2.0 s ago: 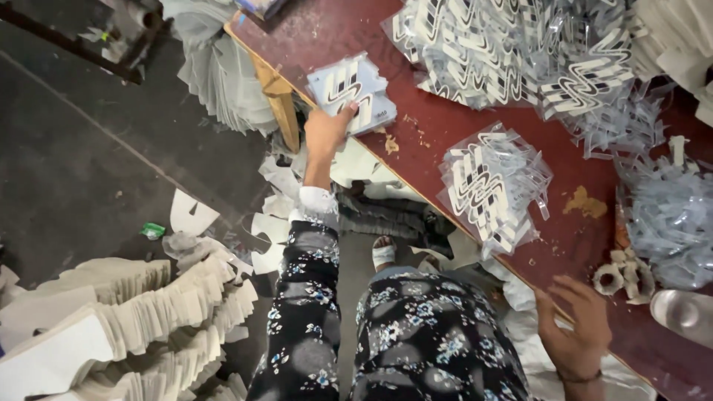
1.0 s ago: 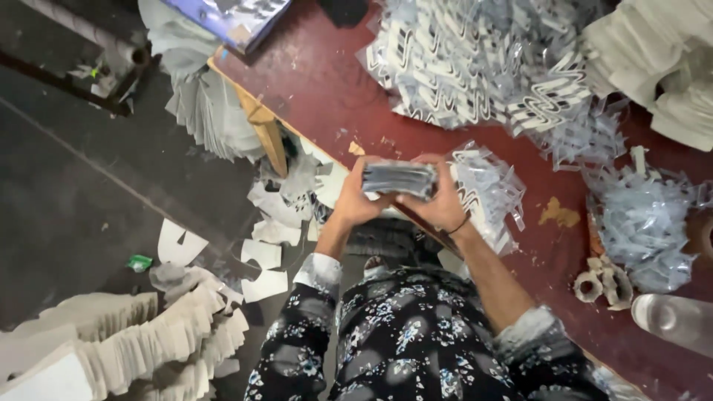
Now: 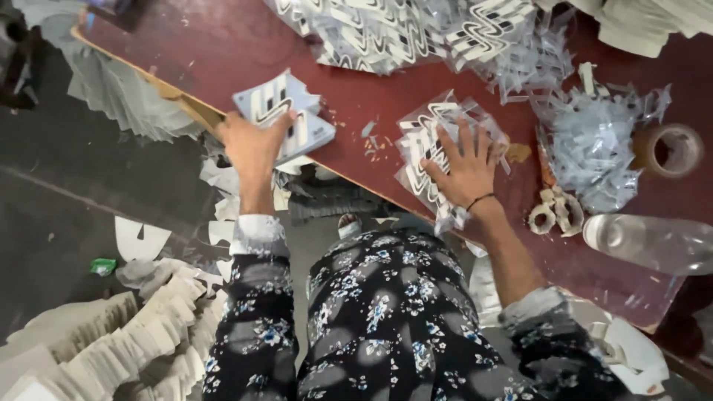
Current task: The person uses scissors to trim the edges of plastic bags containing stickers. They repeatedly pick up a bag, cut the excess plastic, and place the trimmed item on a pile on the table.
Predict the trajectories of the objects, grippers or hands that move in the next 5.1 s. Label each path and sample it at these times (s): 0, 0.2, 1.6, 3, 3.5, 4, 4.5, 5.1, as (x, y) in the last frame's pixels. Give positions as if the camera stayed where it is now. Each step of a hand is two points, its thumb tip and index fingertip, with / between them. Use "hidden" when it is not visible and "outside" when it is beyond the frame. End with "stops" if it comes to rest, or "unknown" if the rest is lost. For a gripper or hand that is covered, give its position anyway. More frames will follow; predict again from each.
trimmed stack of stickers: (283, 116) (267, 144) stops
bunch of untrimmed sticker sheets: (450, 154) (449, 148) (365, 296) (389, 297) (387, 306) (387, 299) (398, 291) (394, 315)
clear sticker sheet: hidden hidden hidden (473, 229) (456, 200) (533, 171) (410, 321) hidden
clear sticker sheet: hidden hidden hidden hidden hidden (483, 214) (483, 214) (474, 178)
left hand: (291, 118)/(234, 118) (306, 140)/(249, 134) (317, 309)/(345, 260) (350, 326)/(373, 255) (337, 327)/(382, 264) (347, 325)/(373, 260) (378, 323)/(408, 256) (377, 346)/(389, 274)
right hand: (422, 167)/(439, 129) (431, 196)/(435, 165) (403, 367)/(383, 331) (452, 367)/(424, 332) (456, 200)/(464, 189) (539, 182)/(530, 174) (447, 358)/(434, 352) (453, 209)/(456, 177)

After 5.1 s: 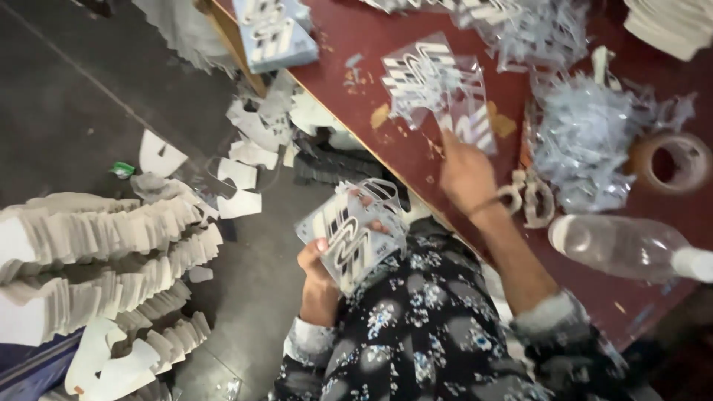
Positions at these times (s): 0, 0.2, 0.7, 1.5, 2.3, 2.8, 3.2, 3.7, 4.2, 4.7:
bunch of untrimmed sticker sheets: (351, 236) (352, 229) (360, 234) (336, 246) (365, 227) (393, 208) (391, 205) (341, 221) (357, 213) (356, 231)
clear sticker sheet: (470, 125) (512, 120) (362, 234) hidden hidden hidden hidden hidden hidden hidden
left hand: (321, 244)/(357, 192) (325, 230)/(354, 186) (331, 240)/(365, 204) (297, 249)/(343, 205) (347, 231)/(367, 179) (369, 183)/(408, 171) (358, 177)/(402, 169) (300, 217)/(349, 178) (321, 210)/(361, 187) (333, 226)/(366, 193)
right hand: (442, 161)/(455, 128) (513, 135)/(499, 130) (369, 283)/(356, 205) (417, 179)/(440, 156) (421, 185)/(426, 168) (438, 182)/(441, 157) (481, 154)/(487, 135) (405, 195)/(402, 171) (379, 241)/(376, 221) (370, 283)/(351, 202)

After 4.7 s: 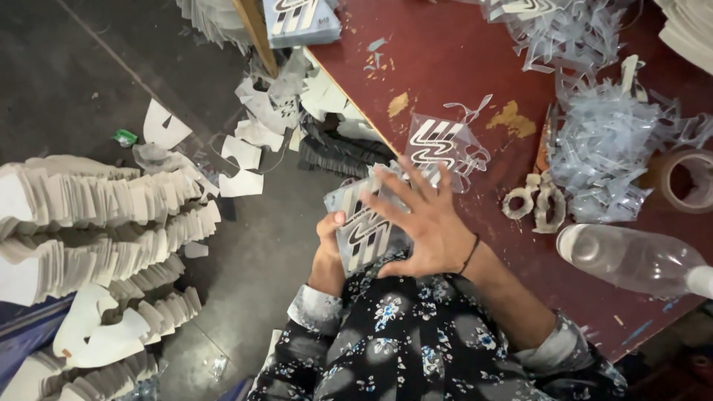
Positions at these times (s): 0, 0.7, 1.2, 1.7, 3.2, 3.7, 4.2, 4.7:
bunch of untrimmed sticker sheets: (365, 223) (355, 208) (363, 219) (401, 213) (360, 182) (363, 187) (355, 190) (339, 180)
clear sticker sheet: (440, 145) (454, 142) (366, 218) hidden hidden hidden hidden hidden
left hand: (341, 215)/(377, 185) (319, 201)/(371, 167) (334, 204)/(378, 171) (399, 262)/(409, 199) (358, 218)/(377, 168) (357, 225)/(377, 172) (350, 224)/(370, 175) (335, 203)/(352, 160)
right hand: (375, 277)/(365, 192) (446, 177)/(441, 166) (445, 261)/(452, 245) (434, 272)/(440, 235) unknown

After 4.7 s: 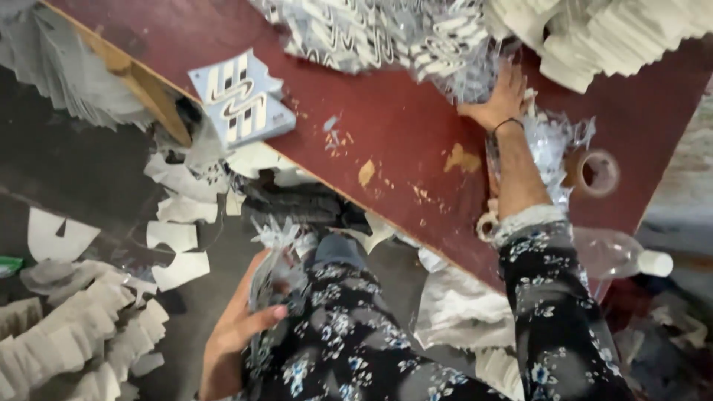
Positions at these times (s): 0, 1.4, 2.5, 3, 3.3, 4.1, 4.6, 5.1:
bunch of untrimmed sticker sheets: (276, 284) (270, 253) (273, 281) (275, 278) (259, 285) (240, 283) (237, 282) (257, 285)
clear sticker sheet: hidden (359, 146) (343, 144) (343, 144) (343, 144) (343, 144) (356, 138) (349, 148)
left hand: (283, 314)/(281, 254) (254, 266)/(277, 215) (260, 297)/(295, 249) (246, 279)/(272, 253) (218, 295)/(271, 232) (183, 299)/(243, 223) (197, 289)/(251, 230) (217, 301)/(273, 235)
right hand: (462, 110)/(507, 58) (367, 205)/(365, 184) (323, 259)/(318, 249) (334, 239)/(330, 229) (321, 260)/(322, 225) (327, 228)/(328, 221) (355, 180)/(362, 161) (323, 204)/(318, 209)

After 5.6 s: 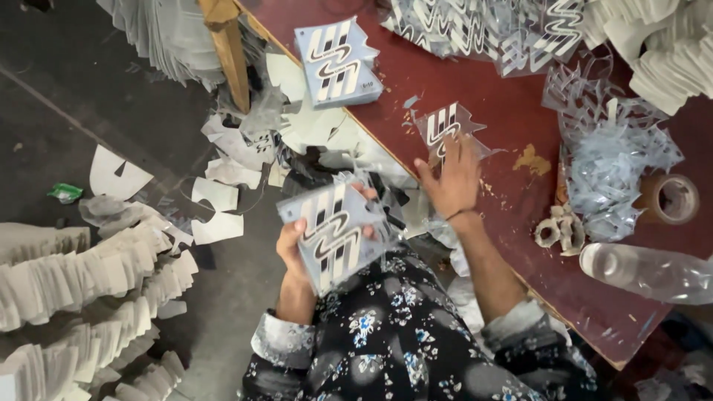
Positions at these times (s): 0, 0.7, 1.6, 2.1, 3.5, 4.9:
bunch of untrimmed sticker sheets: (334, 232) (351, 217) (299, 241) (320, 225) (349, 233) (350, 239)
clear sticker sheet: (448, 134) (358, 206) hidden hidden hidden hidden
clear sticker sheet: hidden hidden hidden (477, 124) (459, 176) (413, 224)
left hand: (299, 220)/(358, 186) (323, 212)/(356, 185) (252, 230)/(295, 208) (273, 206)/(320, 180) (325, 236)/(367, 202) (317, 229)/(364, 196)
right hand: (419, 158)/(448, 136) (375, 244)/(367, 222) (493, 77)/(530, 31) (440, 140)/(445, 135) (342, 255)/(336, 244) (428, 210)/(423, 205)

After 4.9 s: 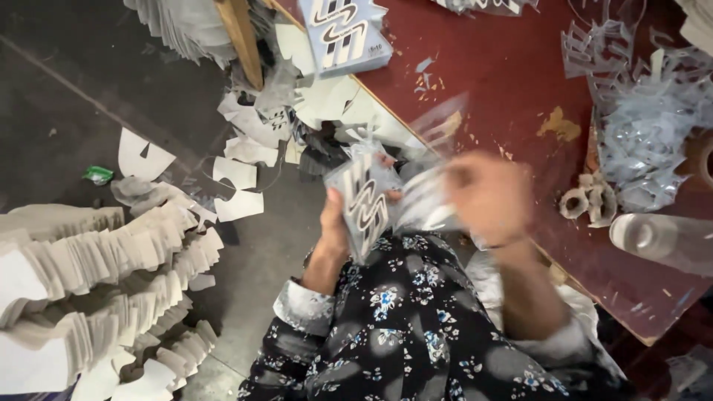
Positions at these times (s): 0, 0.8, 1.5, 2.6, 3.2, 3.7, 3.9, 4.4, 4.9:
bunch of untrimmed sticker sheets: (363, 203) (397, 216) (483, 176) (470, 158) (544, 229) (545, 221) (565, 230) (549, 205) (564, 156)
scissors with cloth-wrapped handles: (590, 178) (590, 178) (590, 178) (540, 245) (492, 241) (490, 224) (507, 236) (531, 204) (513, 237)
clear sticker sheet: (429, 184) (404, 211) hidden hidden hidden hidden hidden hidden hidden
left hand: (326, 192)/(379, 159) (381, 244)/(426, 201) (477, 177)/(490, 164) (468, 161)/(462, 150) (508, 242)/(541, 214) (538, 222)/(549, 205) (564, 230)/(572, 215) (546, 198)/(560, 172) (572, 147)/(577, 114)
right hand: (448, 170)/(442, 164) (413, 229)/(404, 190) (496, 173)/(511, 169) (522, 293)/(520, 269) (468, 318)/(484, 218) (465, 254)/(474, 234) (481, 270)/(487, 244) (479, 240)/(476, 223) (519, 317)/(481, 278)

